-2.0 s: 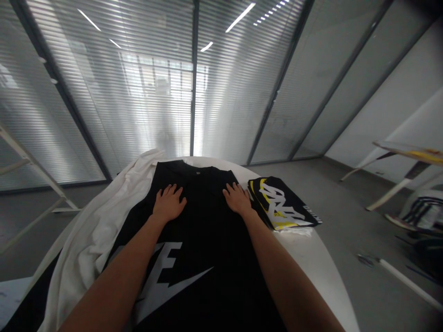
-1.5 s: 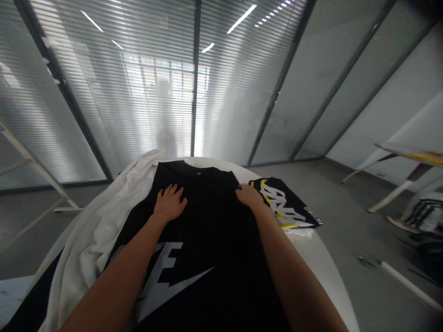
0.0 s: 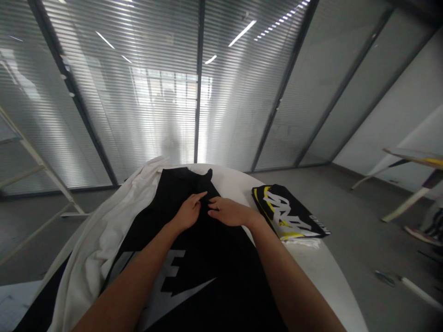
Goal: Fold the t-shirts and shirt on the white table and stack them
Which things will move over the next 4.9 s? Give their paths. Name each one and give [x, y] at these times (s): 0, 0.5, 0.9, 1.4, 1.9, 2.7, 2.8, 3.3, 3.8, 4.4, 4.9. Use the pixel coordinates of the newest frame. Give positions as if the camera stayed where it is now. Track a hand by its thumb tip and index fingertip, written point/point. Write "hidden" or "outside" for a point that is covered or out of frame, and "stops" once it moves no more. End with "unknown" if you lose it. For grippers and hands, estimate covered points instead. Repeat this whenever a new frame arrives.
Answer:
black Nike sleeveless t-shirt: [197, 251] [197, 251] [197, 251] [196, 251] [193, 250] [177, 251] [177, 251] [180, 250] stops
left hand: [199, 202]/[207, 193] [197, 206]/[207, 196] [197, 207]/[205, 195] [196, 207]/[205, 195] [194, 206]/[203, 194] [168, 186]/[175, 181] [166, 188]/[171, 180] [160, 187]/[165, 179] [156, 196]/[161, 190] [160, 199]/[167, 187] [160, 195]/[159, 185]
right hand: [209, 212]/[206, 214] [207, 217]/[203, 217] [213, 223]/[206, 223] [213, 223]/[219, 221] [213, 219]/[216, 217] [166, 208]/[172, 211] [161, 209]/[165, 210] [162, 224]/[159, 225] [186, 207]/[185, 210] [195, 208]/[195, 212] [197, 207]/[198, 199]

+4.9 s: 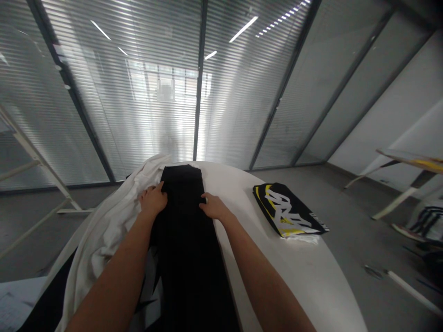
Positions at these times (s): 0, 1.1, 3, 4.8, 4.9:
black Nike sleeveless t-shirt: [186, 247] [186, 247] [224, 248] [228, 249] [228, 249]
left hand: [163, 193]/[162, 182] [160, 195]/[156, 193] [203, 195]/[198, 202] [207, 229]/[219, 219] [208, 230]/[220, 224]
right hand: [201, 205]/[202, 197] [201, 202]/[198, 194] [243, 194]/[237, 187] [248, 209]/[242, 202] [245, 211]/[242, 202]

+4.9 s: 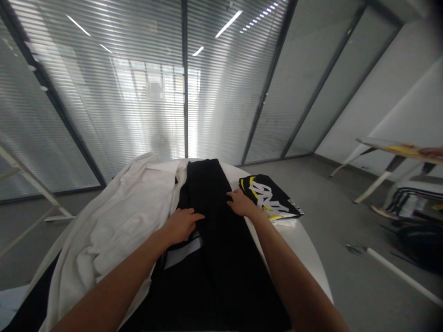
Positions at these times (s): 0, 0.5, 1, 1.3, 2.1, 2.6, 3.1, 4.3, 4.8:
black Nike sleeveless t-shirt: [213, 238] [211, 244] [206, 242] [204, 244] [198, 238] [196, 238] [197, 238] [199, 235] [199, 235]
left hand: [193, 222]/[205, 216] [189, 214]/[200, 209] [192, 206]/[197, 203] [191, 201]/[194, 201] [187, 206]/[192, 192] [184, 223]/[188, 206] [169, 269]/[196, 229] [194, 202]/[195, 191] [203, 214]/[206, 193]
right hand: [230, 202]/[228, 194] [206, 245]/[217, 237] [193, 251]/[203, 248] [184, 241]/[198, 241] [205, 223]/[207, 224] [218, 216]/[225, 213] [222, 213]/[225, 210] [211, 247]/[235, 241] [218, 248]/[228, 236]

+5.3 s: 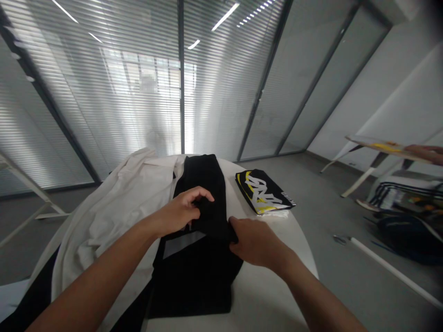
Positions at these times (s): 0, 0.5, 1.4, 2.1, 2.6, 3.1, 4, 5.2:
black Nike sleeveless t-shirt: [199, 229] [197, 228] [193, 230] [194, 232] [196, 233] [198, 236] [197, 235] [196, 216]
left hand: [199, 217]/[212, 203] [179, 247]/[184, 261] [183, 204]/[175, 212] [177, 202]/[172, 206] [178, 200]/[175, 199] [178, 202]/[171, 209] [173, 197]/[171, 200] [185, 202]/[183, 193]
right hand: [235, 241]/[232, 231] [237, 278]/[223, 263] [220, 301]/[204, 297] [227, 319]/[210, 316] [221, 220]/[223, 215] [224, 223]/[225, 224] [232, 229]/[228, 230] [223, 223]/[226, 221]

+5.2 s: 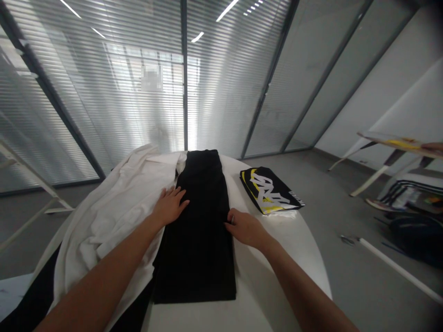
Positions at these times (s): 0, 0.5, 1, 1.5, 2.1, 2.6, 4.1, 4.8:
black Nike sleeveless t-shirt: [199, 215] [198, 206] [197, 204] stops
left hand: [187, 201]/[186, 191] [190, 203]/[189, 193] [191, 206]/[192, 195] [196, 212]/[198, 202] [198, 214]/[200, 202] unknown
right hand: [227, 223]/[230, 221] [233, 210]/[234, 214] [228, 223]/[229, 224] [234, 224]/[233, 220] [239, 234]/[237, 238] [223, 249]/[229, 234] [228, 246]/[220, 229] [231, 253]/[227, 240]

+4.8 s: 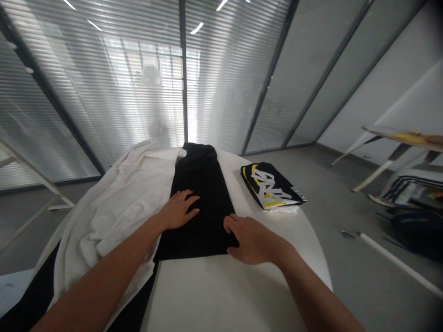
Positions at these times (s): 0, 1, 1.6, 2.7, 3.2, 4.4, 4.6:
black Nike sleeveless t-shirt: [199, 198] [199, 198] [199, 198] [205, 206] [207, 222] [202, 242] [202, 243]
left hand: [198, 210]/[200, 197] [198, 210]/[200, 197] [198, 210]/[200, 198] [203, 220]/[204, 208] [198, 207]/[198, 200] [187, 200]/[185, 188] [186, 197]/[185, 189]
right hand: [232, 249]/[228, 236] [219, 254]/[209, 227] [227, 245]/[208, 225] [224, 226]/[223, 229] [219, 226]/[218, 223] [218, 219]/[217, 199] [218, 220]/[216, 202]

